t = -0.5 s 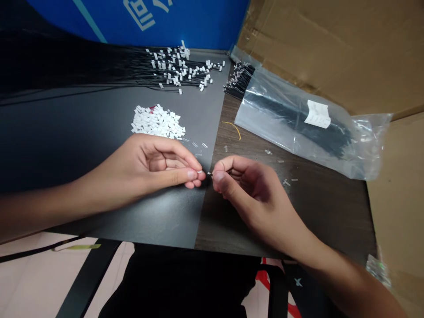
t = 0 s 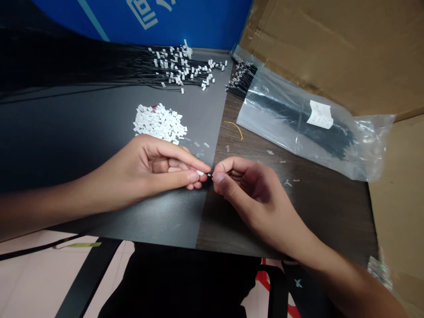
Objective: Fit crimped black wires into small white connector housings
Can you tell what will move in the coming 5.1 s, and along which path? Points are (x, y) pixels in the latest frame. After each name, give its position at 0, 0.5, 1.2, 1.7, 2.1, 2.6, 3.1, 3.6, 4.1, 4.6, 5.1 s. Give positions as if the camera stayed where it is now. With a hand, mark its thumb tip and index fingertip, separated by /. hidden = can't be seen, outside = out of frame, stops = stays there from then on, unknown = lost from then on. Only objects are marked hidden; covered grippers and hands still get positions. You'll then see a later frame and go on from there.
black crimped wire: (211, 175) (208, 178) (205, 180) (206, 184) (205, 184) (205, 184) hidden hidden hidden hidden hidden
small white connector housing: (200, 173) (199, 177) (200, 177) (202, 182) (203, 181) (202, 183) (202, 185) (203, 185) (203, 179) (203, 183) (203, 186)
left hand: (206, 187)/(211, 175) (205, 181)/(199, 180) (209, 191)/(210, 178) (210, 189)/(220, 182) (210, 184)/(222, 179) (205, 184)/(204, 189) (207, 184)/(209, 192) (209, 185)/(215, 191) (204, 182)/(207, 182) (203, 186)/(206, 185) (204, 188)/(206, 188)
right hand: (187, 187)/(217, 193) (187, 186)/(215, 193) (183, 196)/(209, 194) (185, 201)/(211, 196) (190, 200)/(208, 195) (194, 199)/(206, 197) (182, 197)/(206, 198) (187, 195)/(204, 195) (184, 197)/(204, 191) (181, 201)/(205, 195) (189, 204)/(206, 200)

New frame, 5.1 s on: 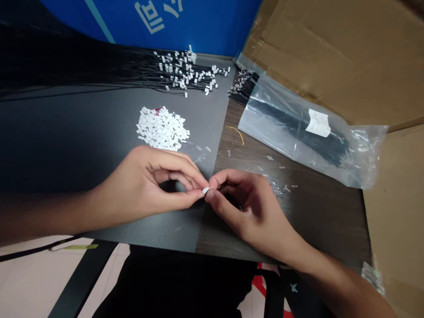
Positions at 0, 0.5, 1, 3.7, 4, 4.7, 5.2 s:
black crimped wire: hidden (233, 187) (209, 168) hidden hidden hidden hidden
small white connector housing: (205, 190) (196, 164) (178, 110) hidden hidden hidden hidden
black crimped wire: hidden hidden hidden hidden (264, 170) (242, 203) (246, 205)
left hand: (206, 192)/(209, 193) (203, 179)/(197, 169) (188, 120)/(178, 112) (196, 158)/(191, 162) (202, 176)/(198, 171) (201, 186)/(198, 188) (199, 182)/(204, 191)
right hand: (191, 208)/(208, 204) (204, 195)/(206, 177) (206, 194)/(204, 207) unknown

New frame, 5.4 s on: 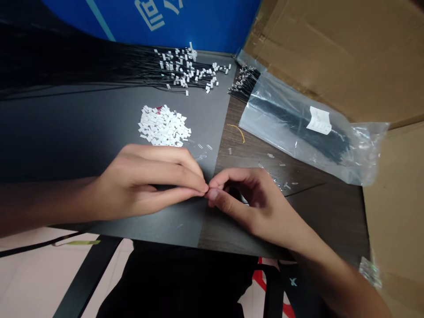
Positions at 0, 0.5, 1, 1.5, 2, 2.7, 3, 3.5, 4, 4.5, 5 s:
black crimped wire: (291, 194) (240, 195) (240, 193) (239, 194) (239, 195) (238, 195) (239, 197) (283, 193) (282, 194) (279, 195) (277, 198)
left hand: (198, 186)/(211, 201) (209, 193)/(208, 179) (206, 185)/(206, 175) (204, 186)/(202, 183) (203, 184)/(205, 185) (208, 186)/(205, 187) (208, 185)/(208, 191) (209, 184)/(207, 193) (208, 182)/(207, 192) (206, 181)/(211, 189) (206, 182)/(212, 188)
right hand: (191, 200)/(205, 204) (198, 192)/(213, 197) (207, 185)/(214, 196) (206, 188)/(213, 197) (204, 189)/(212, 199) (202, 196)/(211, 200) (204, 193)/(212, 204) (200, 202)/(211, 203) (203, 201)/(214, 204) (199, 197)/(208, 198) (195, 193)/(204, 196)

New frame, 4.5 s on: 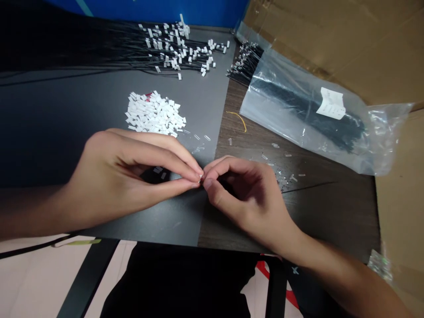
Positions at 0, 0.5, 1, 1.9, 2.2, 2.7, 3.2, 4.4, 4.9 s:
black crimped wire: (289, 191) (286, 194) (290, 197) (185, 156) (148, 133) (95, 64) hidden hidden hidden
small white connector housing: (201, 178) (200, 179) (200, 176) (123, 17) (151, 17) (171, 18) hidden hidden hidden
left hand: (203, 176)/(209, 186) (203, 178)/(209, 185) (196, 174)/(202, 182) (155, 42)/(121, 23) outside (161, 26)/(169, 35) (166, 104)/(175, 114) (184, 151)/(180, 165) (195, 141)/(196, 147)
right hand: (196, 194)/(205, 196) (191, 190)/(201, 194) (185, 191)/(201, 193) (193, 211)/(184, 193) (206, 176)/(194, 165) (221, 89)/(228, 80) (223, 90)/(229, 82) unknown

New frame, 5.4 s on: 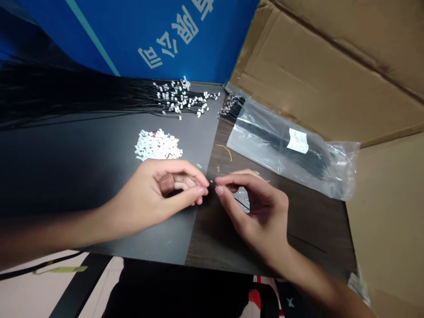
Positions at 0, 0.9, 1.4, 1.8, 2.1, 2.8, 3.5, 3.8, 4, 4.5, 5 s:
black crimped wire: (242, 204) (211, 193) (211, 193) (211, 193) (208, 197) (209, 200) hidden hidden hidden (235, 207) (234, 207)
small white connector housing: hidden hidden hidden (203, 192) (203, 197) (204, 200) (204, 207) (206, 200) (207, 200) (206, 199) (207, 196)
left hand: (207, 196)/(205, 193) (209, 204)/(212, 194) (213, 206)/(208, 198) (213, 209)/(212, 192) (219, 215)/(210, 199) (214, 209)/(213, 201) (216, 207)/(216, 211) (212, 202)/(215, 203) (208, 200)/(215, 203) (209, 200)/(216, 204) (206, 197)/(217, 201)
right hand: (218, 187)/(212, 187) (203, 200)/(208, 204) (195, 213)/(212, 206) (195, 209)/(212, 206) (193, 213)/(210, 210) (190, 216)/(210, 214) (201, 216)/(210, 219) (191, 211)/(211, 211) (189, 209)/(211, 209) (199, 205)/(210, 210) (202, 206)/(208, 208)

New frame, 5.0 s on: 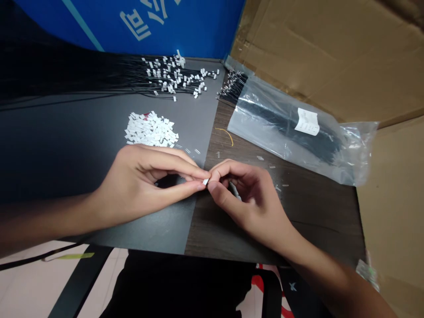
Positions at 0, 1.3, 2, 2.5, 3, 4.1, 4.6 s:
black crimped wire: (235, 192) (236, 193) (141, 167) (28, 111) (31, 82) hidden hidden
small white connector housing: (205, 181) (204, 173) (116, 48) outside (152, 66) hidden hidden
left hand: (204, 182)/(216, 185) (207, 177)/(209, 176) outside outside (167, 67)/(158, 66) (176, 166)/(169, 178) (188, 168)/(193, 182)
right hand: (200, 192)/(207, 194) (198, 184)/(207, 187) (204, 165)/(199, 170) (225, 104)/(220, 106) (232, 101)/(224, 103) (232, 80)/(221, 82) unknown

